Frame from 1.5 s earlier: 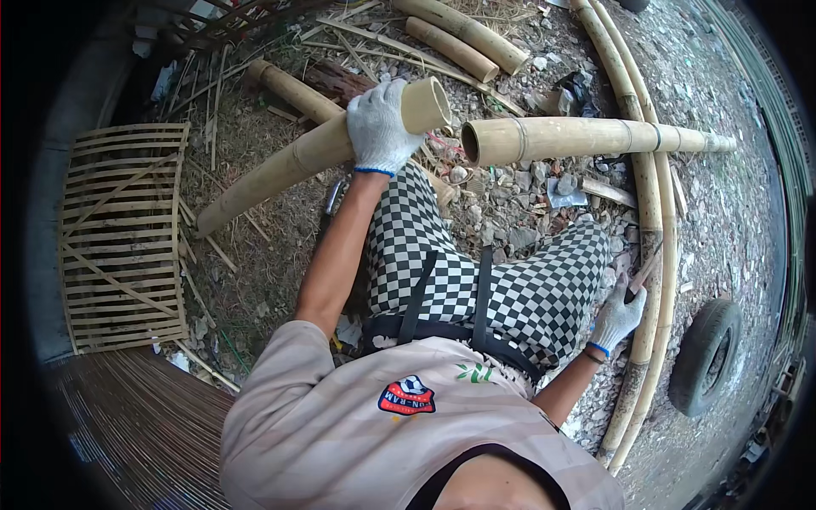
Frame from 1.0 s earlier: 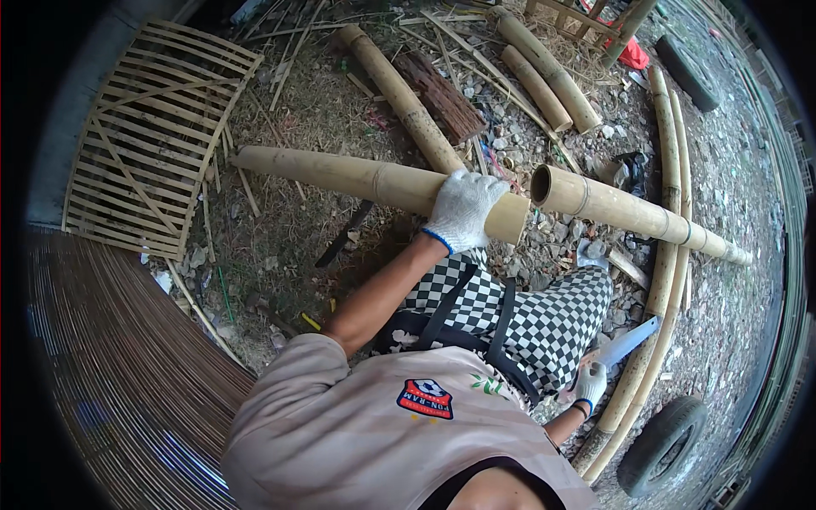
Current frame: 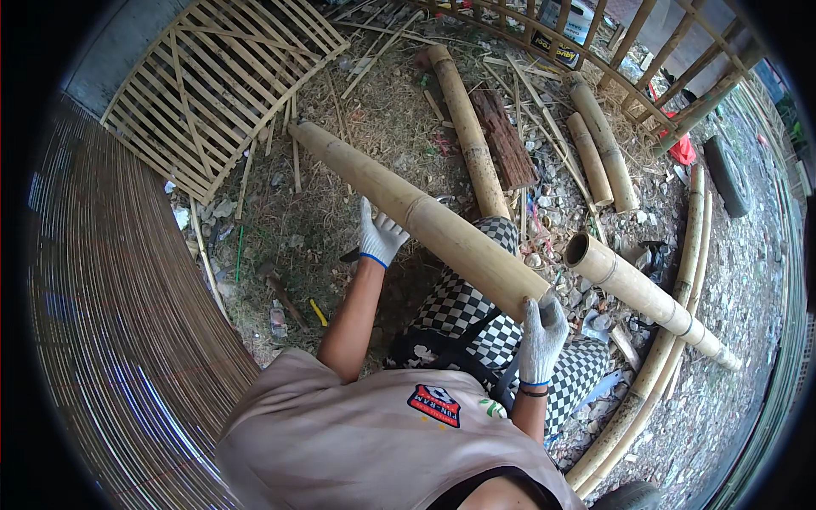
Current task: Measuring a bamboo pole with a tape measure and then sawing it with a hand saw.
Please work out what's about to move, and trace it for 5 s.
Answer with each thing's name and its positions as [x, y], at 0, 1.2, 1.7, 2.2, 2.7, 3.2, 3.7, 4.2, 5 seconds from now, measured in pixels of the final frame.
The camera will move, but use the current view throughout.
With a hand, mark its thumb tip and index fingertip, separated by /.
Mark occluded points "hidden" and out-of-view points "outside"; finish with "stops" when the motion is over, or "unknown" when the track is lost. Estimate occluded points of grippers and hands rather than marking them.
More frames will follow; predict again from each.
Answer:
smooth cut bamboo section: [403, 204] [417, 122] [435, 127] [440, 122] [433, 155] [448, 150] [443, 155] [449, 151] [439, 148]
left hand: [361, 199]/[391, 203] [449, 203]/[418, 193] [470, 208]/[447, 208] [469, 181]/[457, 183] [476, 254]/[455, 256] [486, 244]/[468, 249] [468, 197]/[440, 173] [475, 175]/[432, 158] [467, 171]/[447, 169]
right hand: [528, 297]/[529, 307] [426, 259]/[420, 244] [582, 328]/[572, 317] [530, 263]/[528, 269] [511, 256]/[506, 260] [506, 246]/[509, 247] [470, 205]/[495, 196] [484, 211]/[509, 197] [472, 202]/[495, 189]

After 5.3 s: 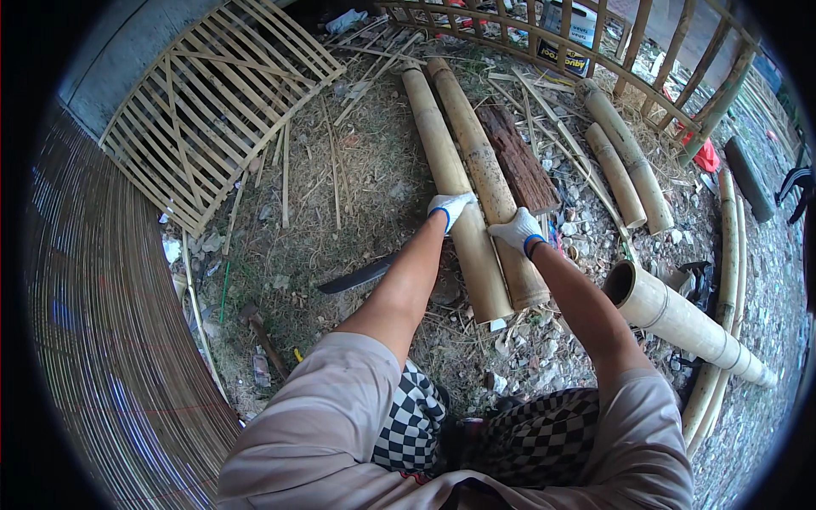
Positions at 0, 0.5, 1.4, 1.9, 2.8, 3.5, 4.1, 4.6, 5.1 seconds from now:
smooth cut bamboo section: [453, 182] [417, 177] [431, 178] [487, 139] [537, 142] [536, 141] [513, 135] stops
speckled cut bamboo section: [486, 171] [468, 169] [537, 130] stops
reddish-brown wooden plank: [518, 158] [518, 158] [518, 158] [518, 158] [502, 140] [461, 148] [397, 201] [422, 222] [422, 222]
left hand: [474, 198]/[453, 203] [406, 159]/[425, 164] [439, 171]/[443, 181] [484, 123]/[496, 131] [534, 196]/[517, 201] [447, 152]/[441, 158] [330, 228]/[322, 216] [360, 243]/[346, 238] [359, 244]/[347, 239]
right hand: [490, 230]/[516, 217] [469, 207]/[486, 206] [435, 249]/[465, 224] [522, 209]/[549, 170] [572, 203]/[577, 203] [572, 201]/[580, 201] [557, 193]/[567, 189] stops

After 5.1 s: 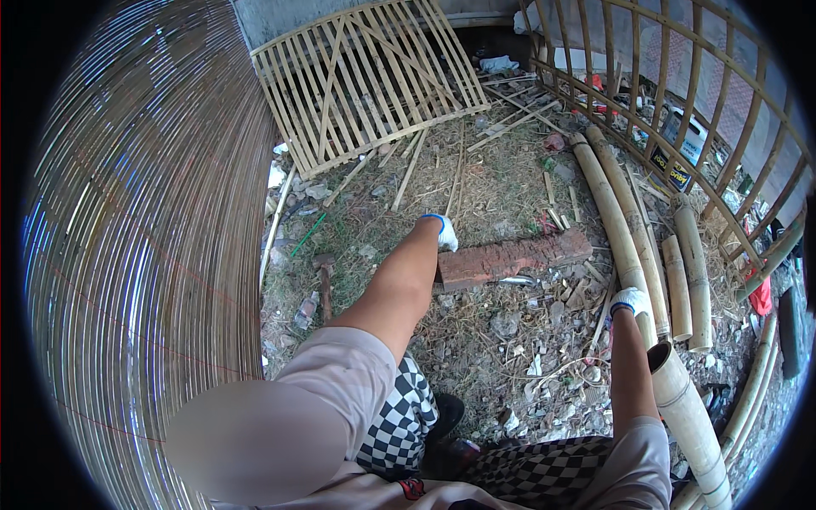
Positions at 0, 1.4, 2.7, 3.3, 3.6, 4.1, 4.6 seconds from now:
smooth cut bamboo section: [615, 227] [616, 226] [620, 225] [617, 239] [625, 251] stops
reddish-brown wooden plank: [515, 258] [515, 258] [515, 258] [515, 258] [526, 250] [503, 225] [428, 217]
left hand: [455, 254]/[445, 246] [458, 254]/[448, 245] [462, 253]/[452, 245] [471, 249]/[472, 211] [504, 289]/[511, 232] [440, 242]/[453, 203] [642, 361]/[649, 328]
right hand: [627, 293]/[636, 293] [628, 293]/[636, 294] [629, 292]/[638, 293] [619, 284]/[627, 283] [562, 278]/[572, 253] [568, 183]/[588, 153] [661, 411]/[688, 360]

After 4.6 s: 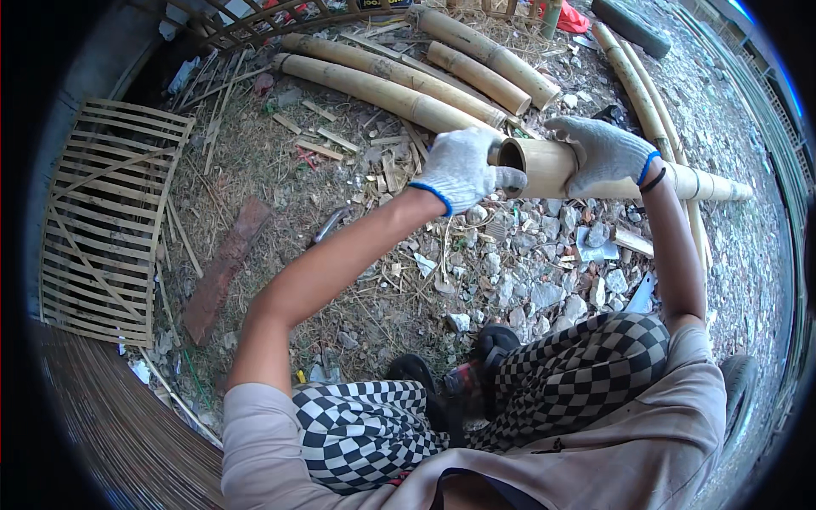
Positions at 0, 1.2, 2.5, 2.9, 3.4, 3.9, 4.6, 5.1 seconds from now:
long bamboo pole with black band: [704, 186] [507, 207] [461, 161] [435, 156] [431, 153] [421, 155] [431, 151] [431, 149]
left hand: [503, 175]/[479, 142] [145, 251]/[154, 258] [368, 176]/[369, 130] [377, 175]/[375, 129] stops
right hand: [573, 193]/[550, 128] [600, 232]/[590, 173] [489, 186]/[485, 140] [626, 179]/[628, 173] [631, 180]/[631, 172] unknown

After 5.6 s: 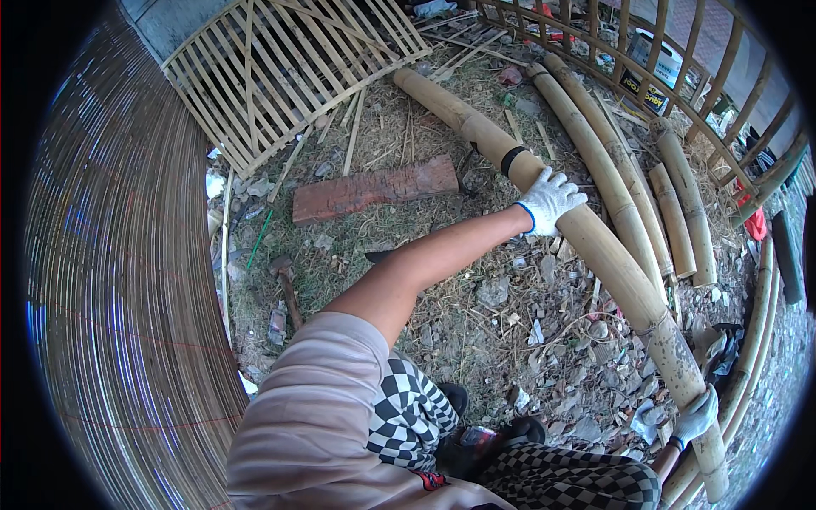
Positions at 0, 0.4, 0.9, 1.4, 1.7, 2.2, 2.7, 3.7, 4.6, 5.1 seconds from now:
long bamboo pole with black band: [597, 244] [596, 242] [606, 252] [607, 262] [606, 252] [623, 273] [604, 299] [587, 281] [582, 270] [582, 270]
orange and black tape measure: hidden hidden hidden hidden hidden hidden [688, 350] [673, 348] [589, 288] [600, 289]
left hand: [556, 232]/[583, 197] [557, 231]/[583, 195] [556, 223]/[584, 189] [575, 231]/[570, 195] [579, 224]/[575, 196] [579, 237]/[585, 195] [561, 249]/[562, 218] [582, 247]/[579, 225] [580, 279]/[577, 265] [568, 269]/[573, 251]

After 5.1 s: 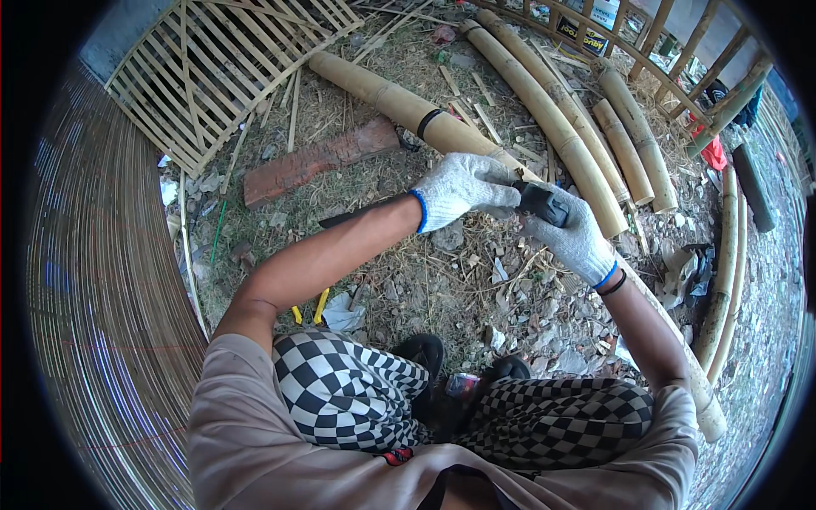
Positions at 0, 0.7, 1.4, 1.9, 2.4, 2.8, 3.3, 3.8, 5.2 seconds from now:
orange and black tape measure: [543, 204] [533, 232] [519, 200] [561, 235] [472, 295] [392, 230] [468, 226] [517, 285] [629, 264]
left hand: [513, 197]/[517, 181] [514, 221]/[522, 205] [478, 114]/[484, 111] [373, 21]/[379, 14] outside outside outside outside [397, 73]/[414, 73]
right hand: [523, 225]/[522, 191] [519, 257]/[522, 212] [510, 220]/[517, 166] [556, 246]/[559, 214] [515, 308]/[501, 296] [478, 271]/[476, 242] [441, 213]/[449, 190] [511, 253]/[510, 266] [618, 243]/[616, 259]

